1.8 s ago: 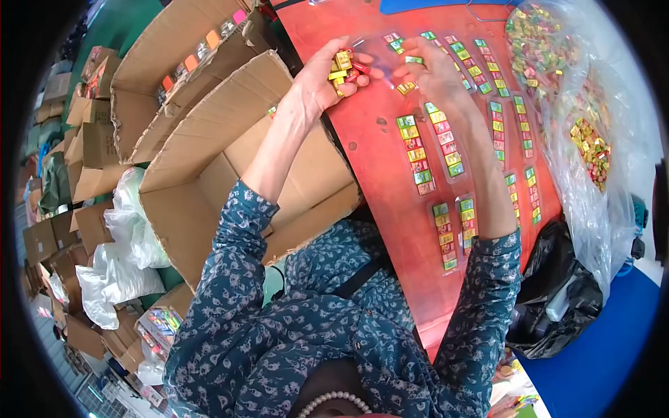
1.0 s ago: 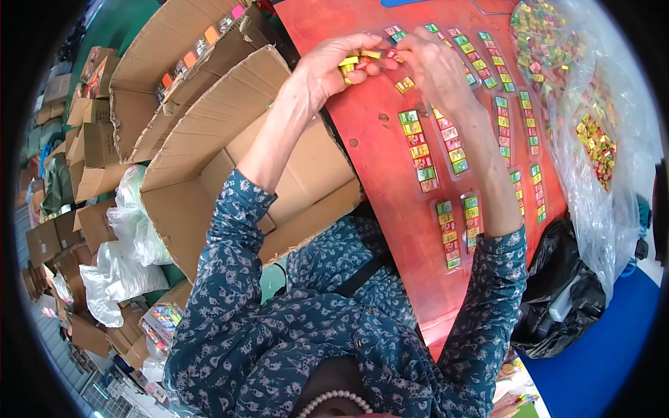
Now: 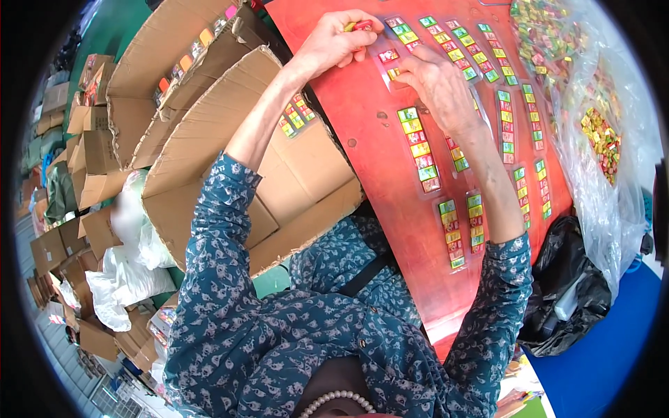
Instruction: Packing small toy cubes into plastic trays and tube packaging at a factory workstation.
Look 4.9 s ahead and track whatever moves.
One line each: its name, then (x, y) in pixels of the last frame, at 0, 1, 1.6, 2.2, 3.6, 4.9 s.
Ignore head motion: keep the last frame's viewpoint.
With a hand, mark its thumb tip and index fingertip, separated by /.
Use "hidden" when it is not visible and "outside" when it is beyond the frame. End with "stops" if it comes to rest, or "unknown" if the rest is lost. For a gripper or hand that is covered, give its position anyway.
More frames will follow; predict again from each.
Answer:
handful of small yellow and red cubes: (359, 26) (354, 22) (346, 16) (350, 20) (354, 42) (341, 38)
clear plastic cube tray: (389, 59) (392, 48) (389, 51) (387, 44) (392, 48) (392, 48)
small green cube: hidden (421, 56) hidden hidden (398, 69) (398, 69)
left hand: (375, 35)/(382, 32) (373, 23)/(377, 19) (365, 24)/(373, 16) (366, 27)/(374, 23) outside/(379, 27) (335, 13)/(361, 20)
right hand: (403, 77)/(412, 74) (395, 50)/(396, 45) (400, 58)/(407, 58) (396, 56)/(398, 50) (394, 21)/(387, 13) outside

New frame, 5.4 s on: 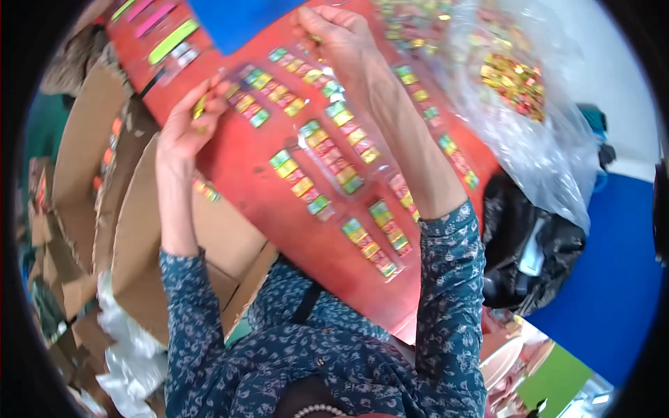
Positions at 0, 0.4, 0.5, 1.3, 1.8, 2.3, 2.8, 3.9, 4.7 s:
handful of small yellow and red cubes: (201, 106) (184, 128) (189, 126) (193, 103) (204, 96) (206, 96) (218, 92) (213, 93) (212, 95)
left hand: (201, 85)/(214, 78) (190, 93)/(198, 91) (194, 93)/(202, 92) (210, 90)/(216, 93) (221, 86)/(223, 89) (224, 84)/(223, 85) (234, 85)/(229, 86) (232, 85)/(222, 81) (228, 90)/(220, 93)
right hand: (297, 14)/(290, 27) (520, 78)/(518, 77) (498, 96)/(500, 89) (519, 89)/(521, 92) (238, 66)/(237, 56) (237, 74)/(239, 62) (247, 72)/(249, 62) (225, 67)/(225, 68) (245, 73)/(247, 67)

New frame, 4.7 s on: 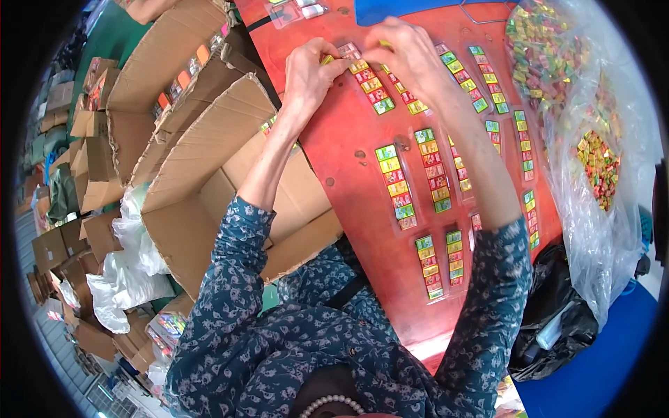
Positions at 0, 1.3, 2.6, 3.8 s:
handful of small yellow and red cubes: (327, 60) (347, 83) (345, 79) (485, 140)
left hand: (346, 62)/(336, 61) (368, 90)/(367, 87) (361, 88)/(358, 89) (497, 107)/(513, 132)
right hand: (372, 53)/(375, 48) (388, 98)/(388, 92) (430, 100)/(423, 92) (560, 197)/(566, 190)

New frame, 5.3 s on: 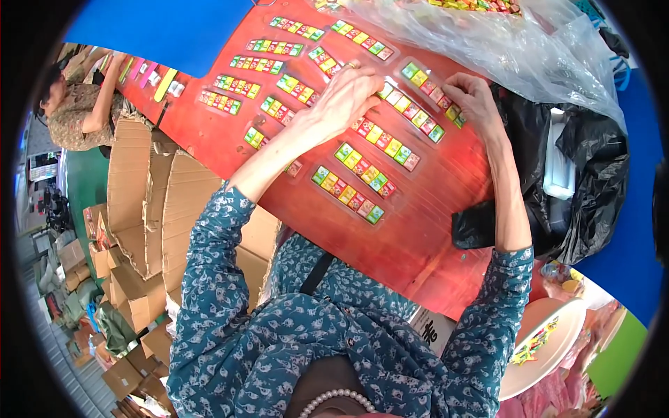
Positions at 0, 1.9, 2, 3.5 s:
clear plastic cube tray: (433, 94) (384, 132) (384, 132) (400, 125)
clear plastic cube tray: (411, 112) (381, 139) (381, 139) (397, 131)
clear plastic cube tray: (386, 143) (386, 143) (386, 143) (397, 132)
left hand: (377, 101)/(375, 91) (353, 133)/(378, 105) (355, 132)/(379, 105) (372, 131)/(393, 105)
right hand: (444, 87)/(442, 90) (406, 162)/(402, 124) (407, 162)/(403, 124) (422, 146)/(419, 120)

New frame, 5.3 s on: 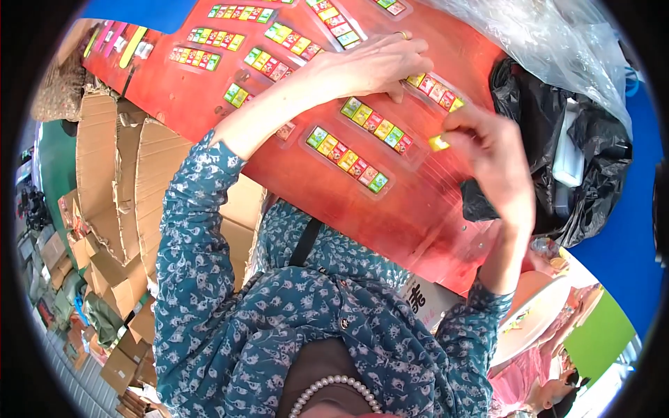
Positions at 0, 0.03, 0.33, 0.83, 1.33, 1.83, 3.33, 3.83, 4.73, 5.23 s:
clear plastic cube tray: (434, 91) (434, 91) (436, 94) (436, 90) (436, 100) (430, 96) (454, 109) (441, 95) (437, 93) (429, 95)
clear plastic cube tray: (432, 94) (432, 94) (434, 98) (434, 93) (435, 102) (428, 98) (452, 112) (439, 98) (435, 96) (428, 98)
clear plastic cube tray: (431, 96) (431, 96) (433, 100) (433, 95) (434, 104) (427, 100) (451, 114) (438, 100) (434, 98) (427, 100)
small yellow cube: (439, 143) (432, 149) (412, 153) (409, 151) (497, 11) hidden hidden hidden hidden hidden
left hand: (392, 87)/(424, 68) (393, 87)/(425, 67) (396, 85)/(428, 65) (395, 84)/(422, 64) (391, 95)/(412, 74) (393, 89)/(417, 70) (398, 92)/(424, 73) (397, 84)/(429, 66) (400, 81)/(429, 62) (394, 85)/(424, 66)
right hand: (451, 137)/(454, 131) (446, 142)/(447, 135) (422, 152)/(423, 144) (422, 147)/(423, 140) (511, 10)/(505, 6) outside outside (433, 159)/(430, 153) (405, 171)/(411, 165) (422, 168)/(431, 154)

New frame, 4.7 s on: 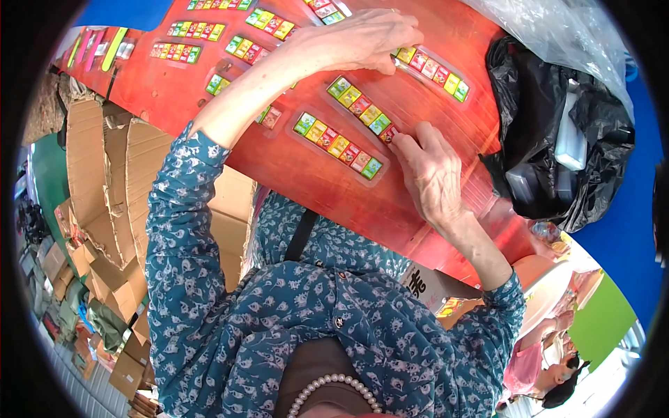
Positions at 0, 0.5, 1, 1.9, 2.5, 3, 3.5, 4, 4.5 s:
clear plastic cube tray: (430, 71) (422, 72) (378, 122) (353, 154) (364, 164) (215, 193) (249, 139) (248, 133) (262, 129)
clear plastic cube tray: (428, 74) (421, 75) (376, 124) (353, 156) (364, 164) (215, 193) (249, 139) (248, 133) (262, 129)
clear plastic cube tray: (426, 76) (420, 77) (375, 126) (352, 157) (364, 164) (215, 193) (249, 139) (248, 133) (262, 129)
clear plastic cube tray: (364, 110) (364, 110) (364, 110) (351, 161) (338, 172) (206, 197) (244, 141) (244, 135) (257, 130)
clear plastic cube tray: (338, 145) (338, 145) (338, 145) (350, 162) (338, 172) (208, 196) (245, 140) (244, 135) (258, 130)
left hand: (390, 60)/(420, 39) (384, 63)/(415, 42) (335, 106)/(375, 84) (310, 148)/(348, 122) (343, 163)/(346, 141) (220, 208)/(204, 186) (256, 148)/(244, 140) (256, 134)/(246, 138) (256, 120)/(258, 126)
right hand: (400, 153)/(406, 146) (417, 149)/(426, 134) (421, 152)/(415, 137) (389, 166)/(395, 151) (432, 142)/(426, 132) (437, 141)/(435, 131) (446, 144)/(447, 135) (448, 144)/(449, 138) (453, 147)/(453, 140)

